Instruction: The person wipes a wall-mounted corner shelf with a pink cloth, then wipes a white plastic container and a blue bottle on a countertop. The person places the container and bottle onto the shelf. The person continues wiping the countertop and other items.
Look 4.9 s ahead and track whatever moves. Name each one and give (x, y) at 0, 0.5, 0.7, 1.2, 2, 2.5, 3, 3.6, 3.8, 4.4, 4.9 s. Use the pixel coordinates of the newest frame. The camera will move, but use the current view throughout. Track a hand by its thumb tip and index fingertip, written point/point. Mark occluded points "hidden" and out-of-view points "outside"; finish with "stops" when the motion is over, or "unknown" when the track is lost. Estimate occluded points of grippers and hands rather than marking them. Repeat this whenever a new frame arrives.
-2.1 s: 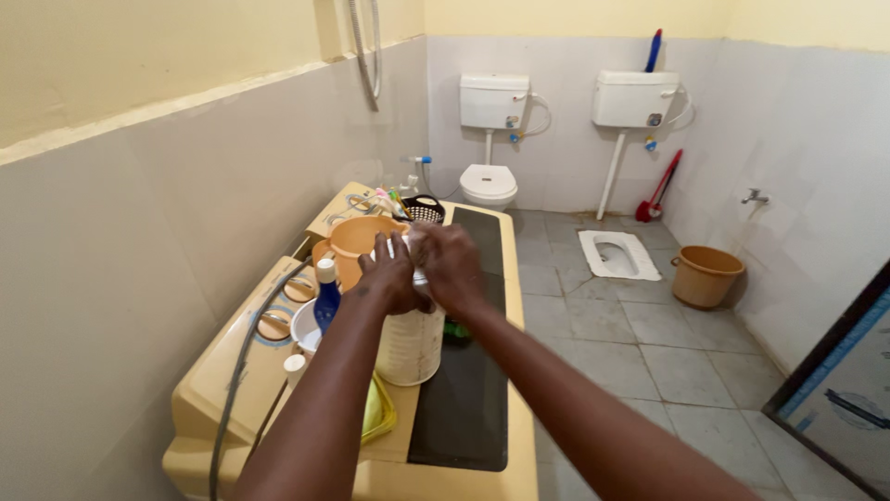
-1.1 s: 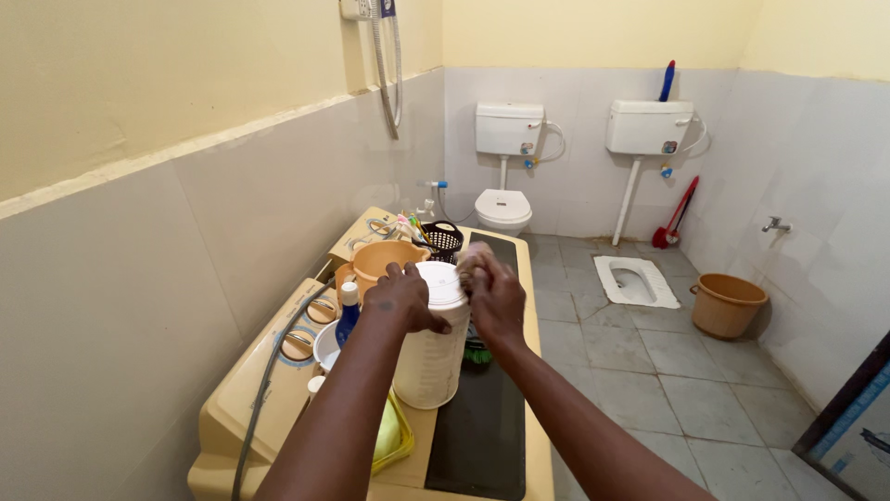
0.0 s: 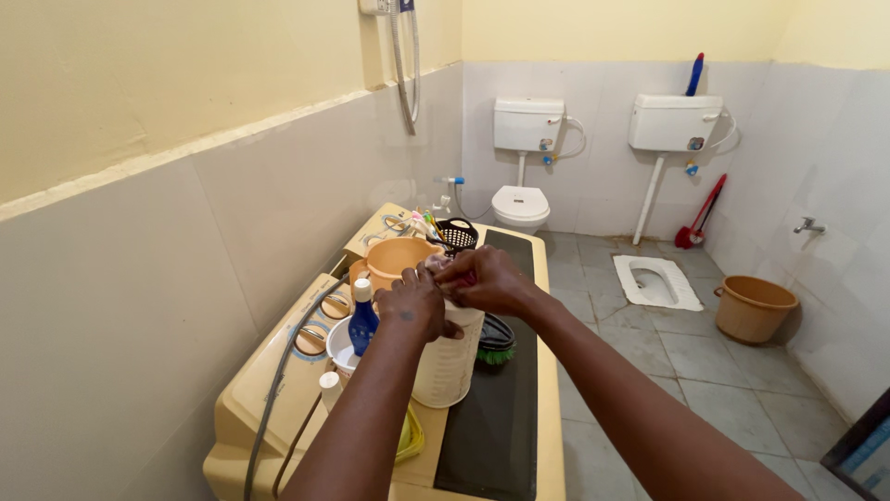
white plastic container with lid: (446, 345) (441, 341) (446, 338) (456, 325) (462, 326) (465, 320) (466, 330) (496, 315) (546, 326) (880, 483) outside
pink cloth: (448, 274) (491, 284) (501, 280) (487, 426) (499, 438) (499, 438) (499, 438) (499, 438) (499, 438) (499, 438) hidden
left hand: (463, 339)/(419, 267) (460, 346)/(416, 260) (459, 345)/(425, 254) (470, 357)/(415, 261) (469, 361)/(422, 280) (464, 353)/(420, 282) (458, 350)/(426, 296) (494, 325)/(458, 272) (540, 336)/(502, 274) (836, 462)/(780, 369) outside
right hand: (456, 289)/(438, 276) (506, 278)/(497, 274) (516, 273)/(508, 269) (489, 374)/(482, 367) (452, 301)/(503, 259) (448, 320)/(515, 260) (450, 319)/(496, 284) (476, 296)/(523, 260) (520, 294)/(561, 259) (839, 409)/outside outside

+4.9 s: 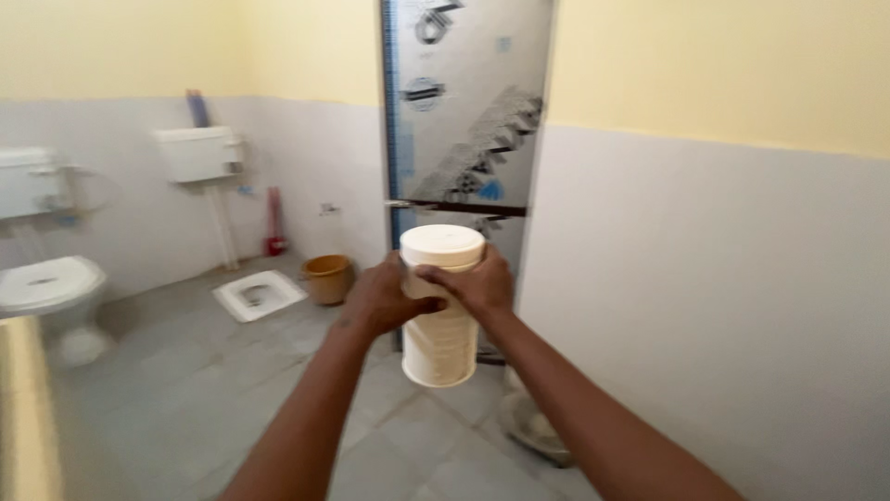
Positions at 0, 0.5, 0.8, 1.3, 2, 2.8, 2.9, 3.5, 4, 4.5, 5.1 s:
white plastic container with lid: (441, 306) (644, 299) (749, 289) (859, 203) outside outside outside outside outside outside outside
left hand: (444, 306)/(403, 262) (644, 309)/(609, 234) (762, 294)/(707, 218) outside/(833, 154) outside outside outside outside outside outside outside
right hand: (414, 270)/(460, 250) (616, 259)/(664, 248) (722, 241)/(775, 240) (858, 160)/outside outside outside outside outside outside outside outside

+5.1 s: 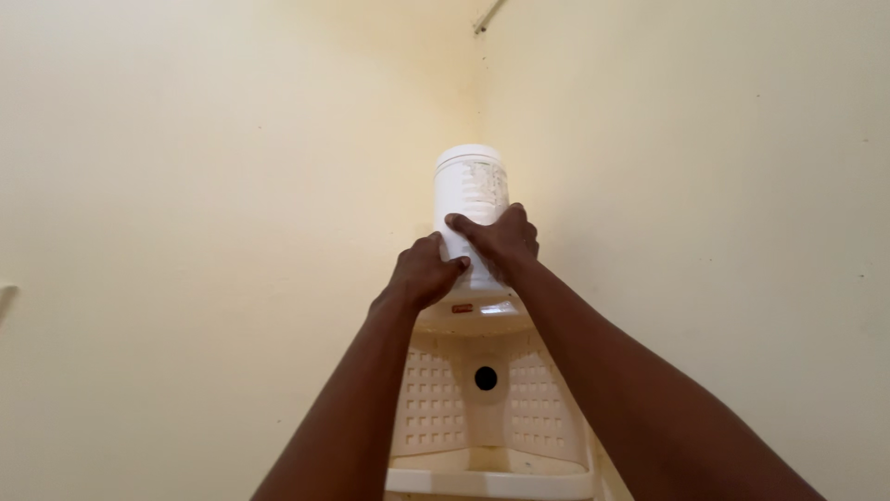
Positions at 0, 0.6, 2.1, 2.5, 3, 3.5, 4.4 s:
white plastic container with lid: (471, 218) (474, 236) (585, 246) (585, 246) (585, 246) (585, 246) hidden
left hand: (467, 261)/(443, 247) (479, 287)/(443, 299) (349, 435)/(299, 417) (308, 493)/(269, 448) outside unknown
right hand: (448, 221)/(500, 223) (445, 261)/(510, 217) (399, 397)/(417, 390) (387, 445)/(422, 444) outside outside unknown

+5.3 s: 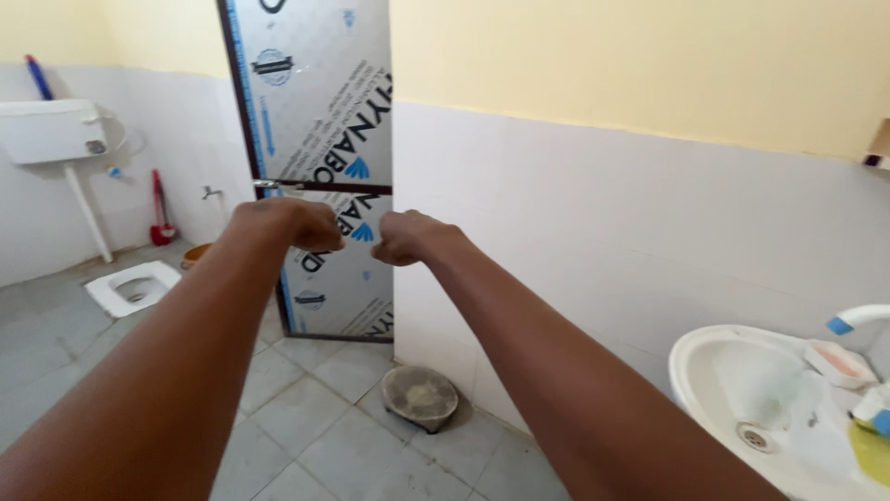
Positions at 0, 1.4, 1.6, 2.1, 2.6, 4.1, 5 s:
left hand: (332, 240)/(323, 235) outside outside outside outside outside outside
right hand: (375, 252)/(391, 244) outside outside outside outside outside outside

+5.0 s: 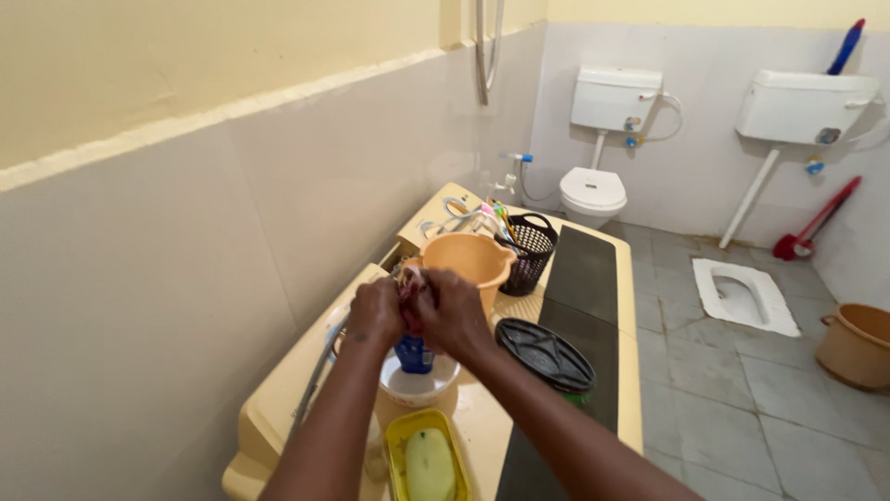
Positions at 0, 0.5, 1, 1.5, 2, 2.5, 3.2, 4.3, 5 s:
pink cloth: (413, 303) (421, 348) (422, 357) (427, 370) (421, 360) (422, 320) (394, 317) (470, 361) (513, 287)
blue bottle with white cap: (413, 347) (406, 353) (409, 316) (398, 348) (402, 363) (409, 359) (381, 302) (415, 324) (481, 318)
left hand: (415, 312)/(399, 298) (420, 320)/(425, 299) (426, 285)/(386, 275) (404, 300)/(420, 287) (424, 316)/(430, 279) (417, 297)/(397, 278) (382, 257)/(368, 268) (426, 275)/(404, 262) (474, 248)/(444, 263)
right hand: (419, 292)/(420, 278) (431, 321)/(430, 315) (429, 333)/(434, 331) (425, 335)/(425, 331) (420, 348)/(423, 337) (417, 307)/(417, 301) (397, 322)/(400, 299) (448, 335)/(447, 310) (481, 270)/(476, 259)

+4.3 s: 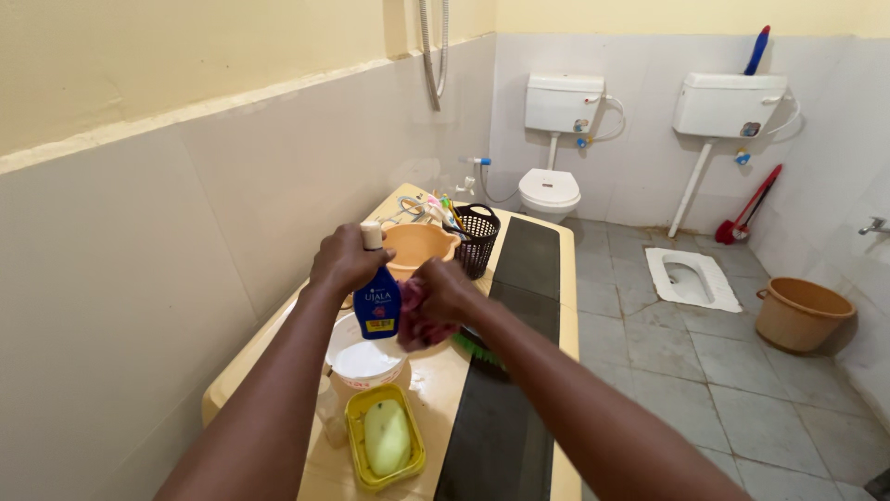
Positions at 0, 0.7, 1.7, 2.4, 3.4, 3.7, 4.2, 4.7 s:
pink cloth: (420, 317) (446, 242) (430, 288) (465, 245) (430, 379) (430, 379) (430, 379) hidden
blue bottle with white cap: (375, 295) (434, 285) (411, 273) (457, 283) (461, 295) (518, 309) (721, 398) outside
left hand: (390, 256)/(370, 247) (433, 229)/(407, 244) (415, 228)/(393, 244) (453, 221)/(442, 233) (474, 261)/(469, 243) (528, 275)/(528, 249) (689, 390)/(698, 354) outside
right hand: (413, 311)/(412, 289) (439, 248)/(434, 238) (419, 283)/(418, 255) (462, 242)/(458, 234) (467, 294)/(458, 275) (521, 309)/(518, 291) (729, 398)/(739, 373) outside

